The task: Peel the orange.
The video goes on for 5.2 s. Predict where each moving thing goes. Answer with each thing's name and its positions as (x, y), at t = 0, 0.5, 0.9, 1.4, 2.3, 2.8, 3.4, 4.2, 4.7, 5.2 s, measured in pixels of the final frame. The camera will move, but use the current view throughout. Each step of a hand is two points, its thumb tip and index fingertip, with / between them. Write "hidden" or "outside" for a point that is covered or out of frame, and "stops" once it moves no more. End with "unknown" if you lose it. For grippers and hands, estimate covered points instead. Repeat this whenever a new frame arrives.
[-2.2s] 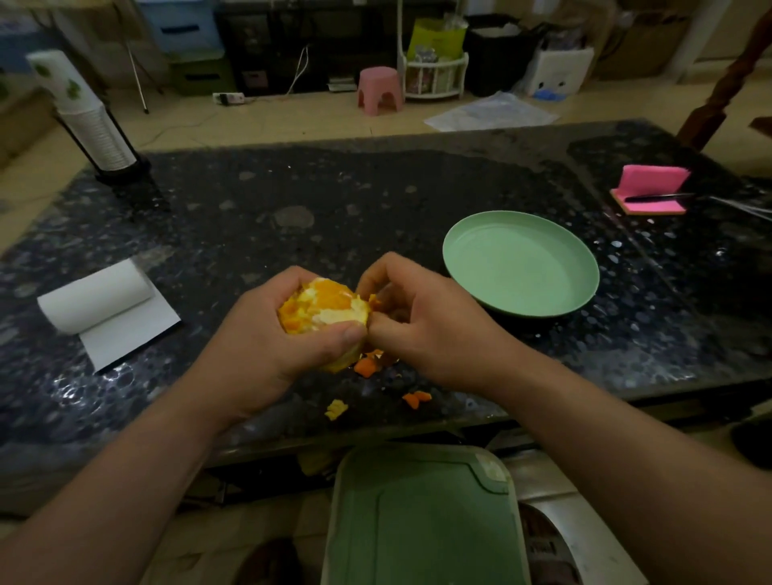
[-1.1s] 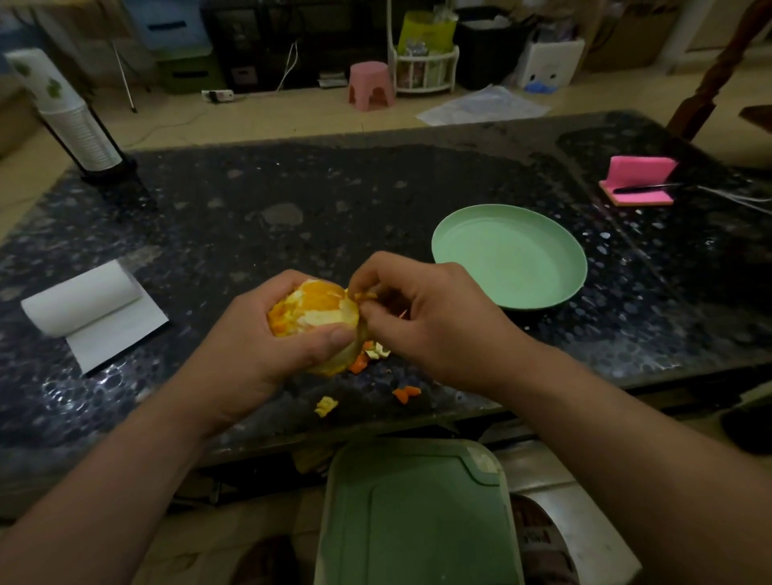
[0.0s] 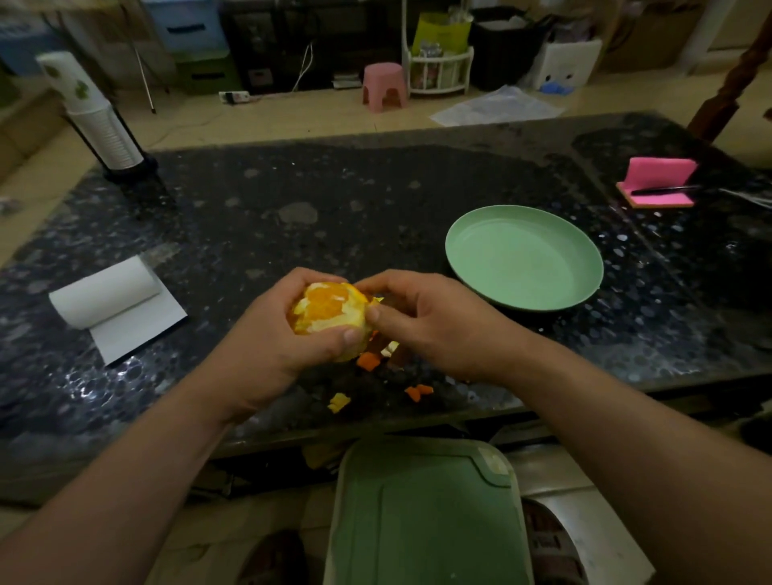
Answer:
partly peeled orange: (332, 315) (335, 293) (319, 293) (320, 290) (327, 298) (334, 300) (330, 291) (348, 318) (341, 316) (341, 315)
left hand: (360, 341)/(347, 290) (369, 292)/(331, 271) (352, 294)/(315, 274) (354, 291)/(314, 272) (356, 285)/(343, 278) (369, 312)/(343, 281) (361, 301)/(339, 275) (376, 289)/(356, 284) (355, 288)/(342, 281) (353, 284)/(348, 281)
right hand: (372, 311)/(357, 295) (368, 314)/(353, 300) (356, 318)/(339, 301) (358, 315)/(338, 298) (376, 312)/(374, 311) (370, 320)/(363, 325) (357, 322)/(341, 329) (383, 309)/(384, 309) (380, 301)/(370, 299) (386, 295)/(377, 301)

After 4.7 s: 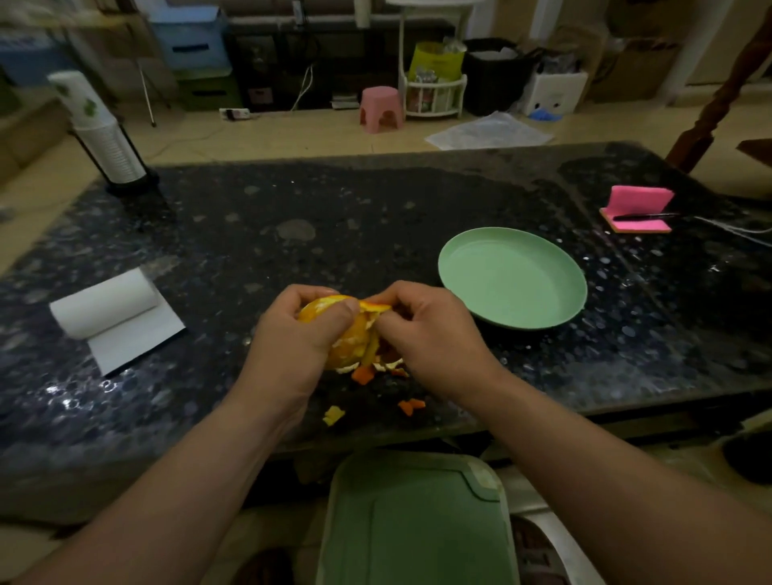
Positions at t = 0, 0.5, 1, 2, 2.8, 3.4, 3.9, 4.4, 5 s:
partly peeled orange: (338, 330) (337, 329) (334, 324) (299, 313) (326, 321) (336, 327) (342, 333) (318, 331) (333, 318)
left hand: (351, 304)/(338, 297) (349, 300)/(345, 297) (335, 296)/(342, 290) (281, 276)/(300, 285) (320, 295)/(338, 285) (331, 298)/(351, 295) (343, 299)/(357, 301) (299, 297)/(342, 310) (335, 293)/(362, 305)
right hand: (375, 317)/(365, 315) (381, 312)/(372, 317) (385, 303)/(370, 306) (364, 311)/(362, 294) (355, 331)/(355, 319) (371, 329)/(375, 328) (381, 324)/(379, 328) (360, 330)/(352, 302) (364, 302)/(360, 287)

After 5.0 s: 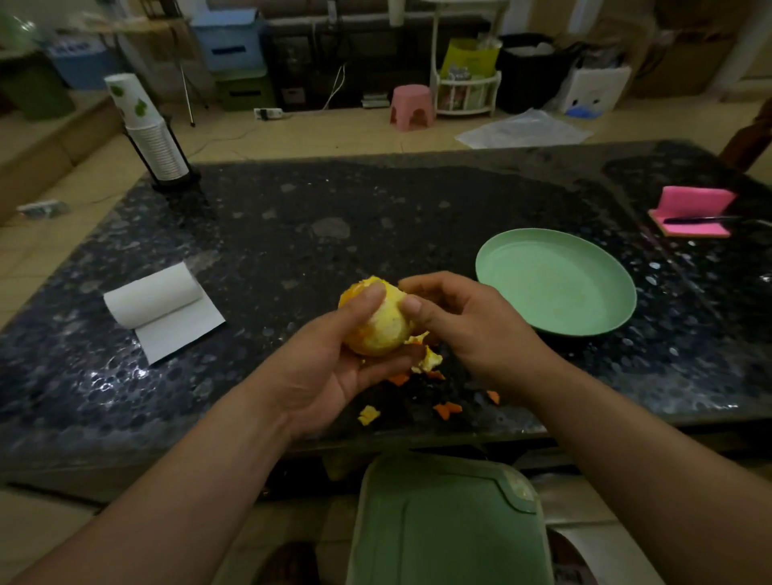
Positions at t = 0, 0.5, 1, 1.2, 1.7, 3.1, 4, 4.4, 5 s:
partly peeled orange: (375, 317) (372, 321) (389, 334) (385, 331) (385, 316) (378, 323) (368, 320) (381, 326) (392, 331)
left hand: (380, 292)/(404, 305) (382, 294)/(395, 303) (429, 339)/(397, 319) (424, 331)/(393, 313) (417, 298)/(400, 305) (412, 308)/(392, 308) (396, 306)/(386, 301) (419, 318)/(387, 304) (431, 340)/(398, 313)
right hand: (408, 302)/(402, 287) (412, 322)/(403, 311) (416, 333)/(420, 329) (415, 327)/(415, 325) (412, 328)/(407, 316) (411, 314)/(405, 321) (402, 322)/(391, 324) (410, 330)/(399, 337) (414, 342)/(411, 344)

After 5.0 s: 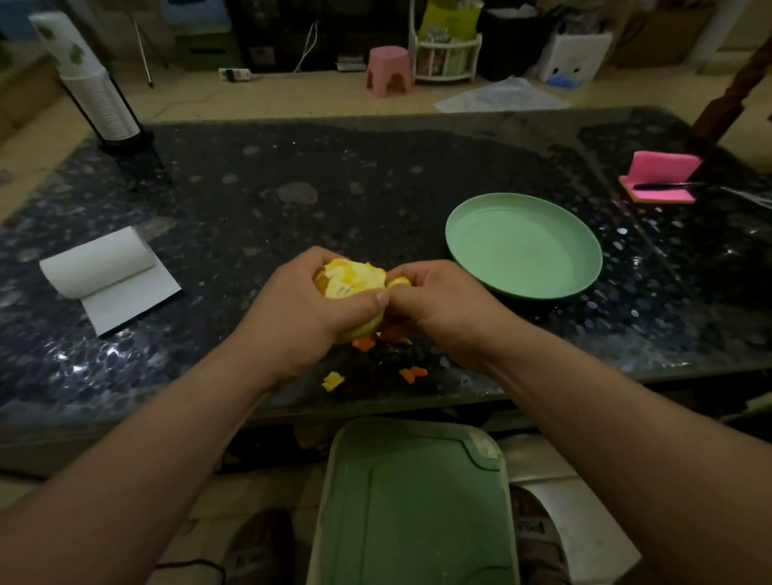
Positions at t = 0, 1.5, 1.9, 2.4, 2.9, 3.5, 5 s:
partly peeled orange: (352, 294) (321, 291) (334, 287) (333, 291) (341, 299) (341, 304) (345, 314)
left hand: (391, 301)/(359, 276) (317, 250)/(335, 267) (339, 252)/(351, 269) (347, 256)/(351, 265) (362, 267)/(360, 274) (361, 279)/(360, 279) (365, 290)/(363, 294)
right hand: (376, 306)/(372, 307) (356, 297)/(354, 275) (357, 311)/(356, 274) (361, 301)/(352, 273) (367, 308)/(362, 285) (382, 308)/(364, 287) (374, 311)/(376, 298)

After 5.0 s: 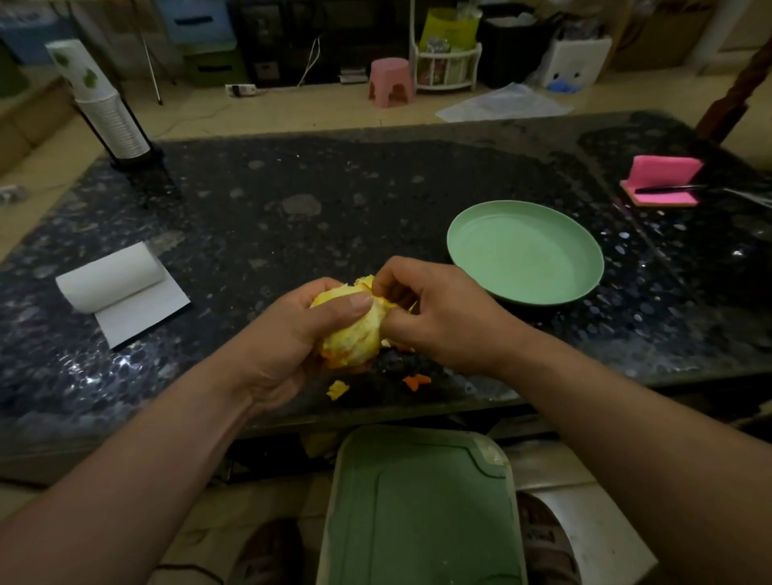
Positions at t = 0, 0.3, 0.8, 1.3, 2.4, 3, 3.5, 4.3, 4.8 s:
partly peeled orange: (347, 323) (346, 328) (342, 317) (346, 313) (314, 297) (345, 312) (339, 311) stops
left hand: (366, 301)/(365, 304) (366, 308)/(366, 308) (359, 291)/(370, 296) (379, 305)/(360, 286) (315, 262)/(331, 273) (371, 291)/(364, 288) (349, 291)/(367, 292) (343, 298)/(352, 284) (351, 317)/(355, 287)
right hand: (376, 320)/(378, 307) (374, 323)/(377, 311) (378, 304)/(372, 299) (379, 302)/(372, 294) (378, 290)/(367, 276) (374, 314)/(370, 309) (369, 307)/(365, 298) (381, 306)/(373, 291) (367, 317)/(354, 270)

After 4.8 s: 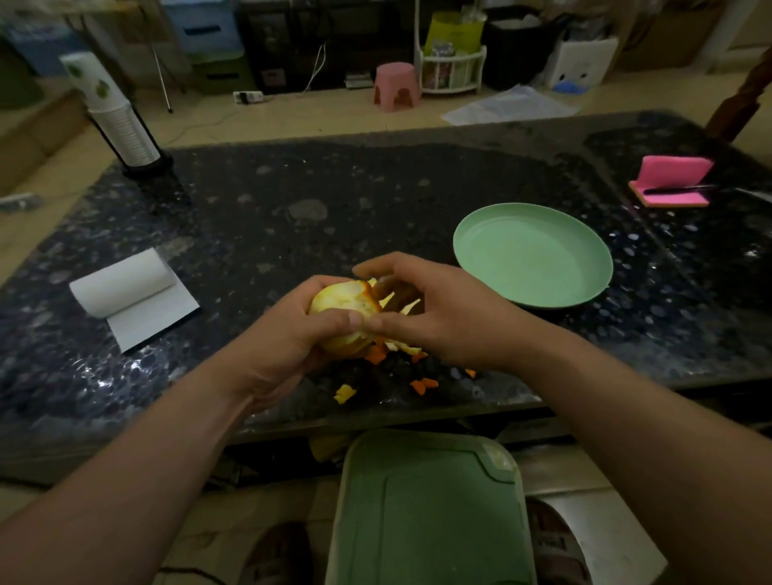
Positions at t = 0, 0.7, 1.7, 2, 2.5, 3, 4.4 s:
partly peeled orange: (344, 316) (349, 315) (346, 328) (340, 324) (341, 316) (356, 324) (338, 297)
left hand: (358, 321)/(362, 292) (371, 327)/(367, 294) (363, 340)/(369, 306) (352, 335)/(362, 304) (359, 333)/(362, 294) (372, 343)/(378, 299) (349, 314)/(358, 270)
right hand: (374, 321)/(360, 275) (374, 315)/(372, 295) (380, 325)/(380, 307) (383, 314)/(376, 297) (377, 306)/(376, 289) (393, 323)/(389, 312) (385, 293)/(387, 277)

